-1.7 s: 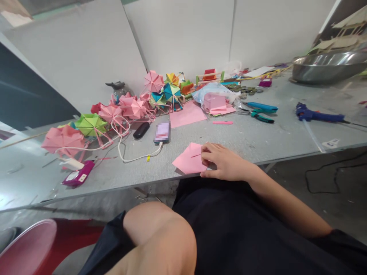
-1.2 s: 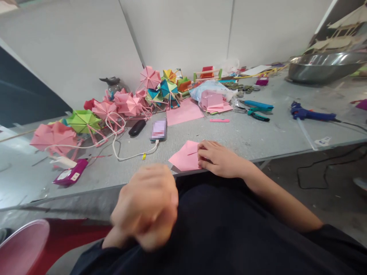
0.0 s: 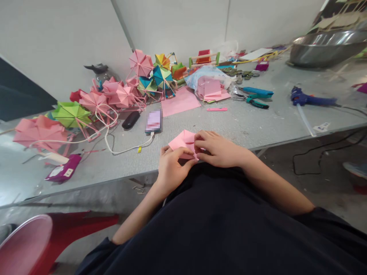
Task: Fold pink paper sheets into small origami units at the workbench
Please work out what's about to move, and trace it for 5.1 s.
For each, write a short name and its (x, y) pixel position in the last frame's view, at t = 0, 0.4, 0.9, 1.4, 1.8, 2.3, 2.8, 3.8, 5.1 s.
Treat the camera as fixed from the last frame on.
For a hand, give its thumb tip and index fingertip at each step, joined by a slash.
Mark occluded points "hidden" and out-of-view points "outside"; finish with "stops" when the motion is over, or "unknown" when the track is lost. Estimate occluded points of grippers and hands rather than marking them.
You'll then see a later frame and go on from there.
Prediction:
folded pink origami paper: (185, 143) (185, 144) (185, 145) (188, 146) (191, 145) (193, 146) (193, 146) (191, 146) (189, 146)
left hand: (196, 159)/(193, 156) (197, 156)/(192, 154) (175, 161)/(190, 153) (177, 153)/(186, 154) (182, 149)/(189, 148) (182, 146)/(183, 134) (186, 145)/(186, 147) (187, 181)/(192, 156) (171, 176)/(181, 149)

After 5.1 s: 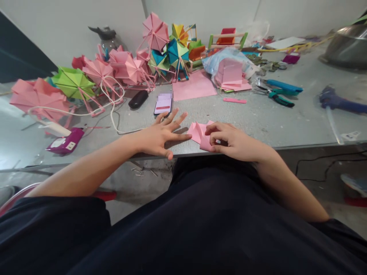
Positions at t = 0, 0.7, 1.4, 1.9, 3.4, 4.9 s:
folded pink origami paper: (201, 135) (201, 137) (204, 136) (210, 133) (212, 105) (208, 89)
left hand: (178, 164)/(190, 138) (198, 165)/(203, 147) (200, 160)/(202, 146) (207, 138)/(205, 137) (208, 98)/(205, 111) (207, 97)/(203, 83)
right hand: (208, 149)/(214, 151) (208, 147)/(211, 149) (217, 128)/(215, 129) (220, 134)/(213, 138) (214, 82)/(216, 94) (210, 84)/(208, 89)

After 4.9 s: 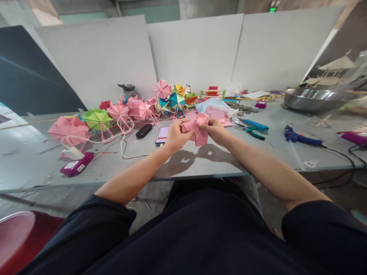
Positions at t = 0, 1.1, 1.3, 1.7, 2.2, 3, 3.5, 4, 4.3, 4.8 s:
folded pink origami paper: (197, 127) (199, 126) (198, 127) (196, 128) (193, 114) (186, 116) (186, 118) (186, 120) (189, 116) (191, 119)
left hand: (196, 132)/(194, 122) (202, 134)/(198, 138) (200, 135)/(196, 138) (193, 134)/(186, 138) (178, 110)/(184, 118) (190, 114)/(188, 124) (180, 109)/(183, 120) (176, 109)/(180, 115) (179, 113)/(174, 112) (188, 121)/(181, 114)
right hand: (197, 124)/(198, 126) (205, 113)/(208, 121) (205, 112)/(208, 119) (198, 118)/(204, 126) (201, 117)/(204, 123) (191, 123)/(192, 130) (187, 128)/(188, 133) (184, 132)/(185, 136) (192, 127)/(192, 131) (194, 131)/(197, 131)

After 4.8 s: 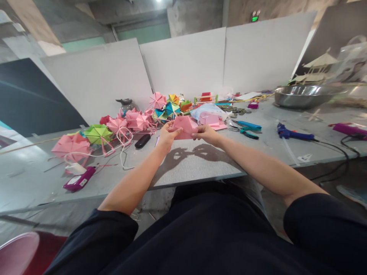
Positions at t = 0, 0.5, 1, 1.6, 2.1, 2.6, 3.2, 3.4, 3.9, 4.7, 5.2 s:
folded pink origami paper: (185, 126) (187, 128) (189, 129) (190, 132) (189, 133) (189, 128) (191, 129) (191, 131) (190, 131) (187, 125) (190, 128)
left hand: (183, 128)/(176, 122) (183, 129)/(175, 123) (189, 131)/(178, 127) (187, 131)/(183, 132) (181, 131)/(182, 133) (188, 132)/(181, 121) (189, 132)/(183, 139) (190, 135)/(190, 136) (188, 133)/(187, 137) (189, 132)/(188, 130) (186, 131)/(190, 130)
right hand: (189, 137)/(193, 137) (190, 133)/(195, 126) (190, 134)/(194, 129) (195, 132)/(195, 130) (197, 132)/(196, 131) (192, 132)/(195, 123) (192, 133)/(191, 132) (193, 134)/(190, 134) (195, 133)/(197, 134) (188, 133)/(189, 132) (191, 130)/(194, 124)

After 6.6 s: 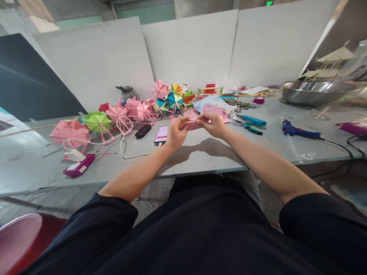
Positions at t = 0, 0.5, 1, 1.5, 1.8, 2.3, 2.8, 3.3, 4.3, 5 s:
folded pink origami paper: (193, 122) (193, 126) (193, 126) (191, 121) (193, 123) (195, 122) (193, 123) (194, 124) (194, 127) (194, 132)
left hand: (190, 126)/(190, 120) (191, 126)/(193, 127) (189, 127)/(191, 128) (189, 124)/(188, 127) (191, 126)/(190, 126) (191, 126)/(188, 124) (192, 124)/(191, 125) (195, 129)/(194, 127) (196, 131)/(191, 127) (191, 130)/(193, 124)
right hand: (194, 123)/(196, 121) (193, 126)/(194, 127) (192, 125)/(194, 128) (197, 122)/(199, 124) (196, 122)/(200, 124) (194, 124)/(199, 120) (195, 122)/(202, 114) (195, 122)/(199, 115) (195, 121)/(196, 117) (194, 125)/(196, 125)

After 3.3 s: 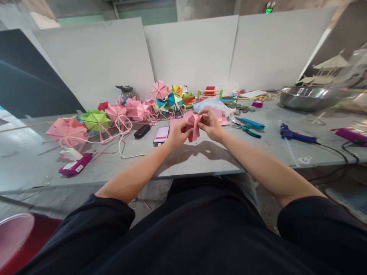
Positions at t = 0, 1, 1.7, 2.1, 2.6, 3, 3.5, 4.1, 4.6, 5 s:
folded pink origami paper: (194, 126) (194, 129) (193, 134) (191, 135) (188, 135) stops
left hand: (194, 130)/(194, 128) (195, 133)/(191, 128) (191, 132)/(192, 125) (188, 128)/(191, 126) (193, 130)/(188, 127) (191, 129)/(188, 125) (188, 130)/(185, 127) (185, 130)/(185, 128) (183, 130)/(182, 132) (185, 129)/(183, 130)
right hand: (195, 124)/(199, 117) (195, 123)/(196, 119) (194, 127)/(195, 126) (193, 129)/(195, 124) (193, 127)/(196, 124) (192, 129)/(195, 126) (190, 130)/(193, 128) stops

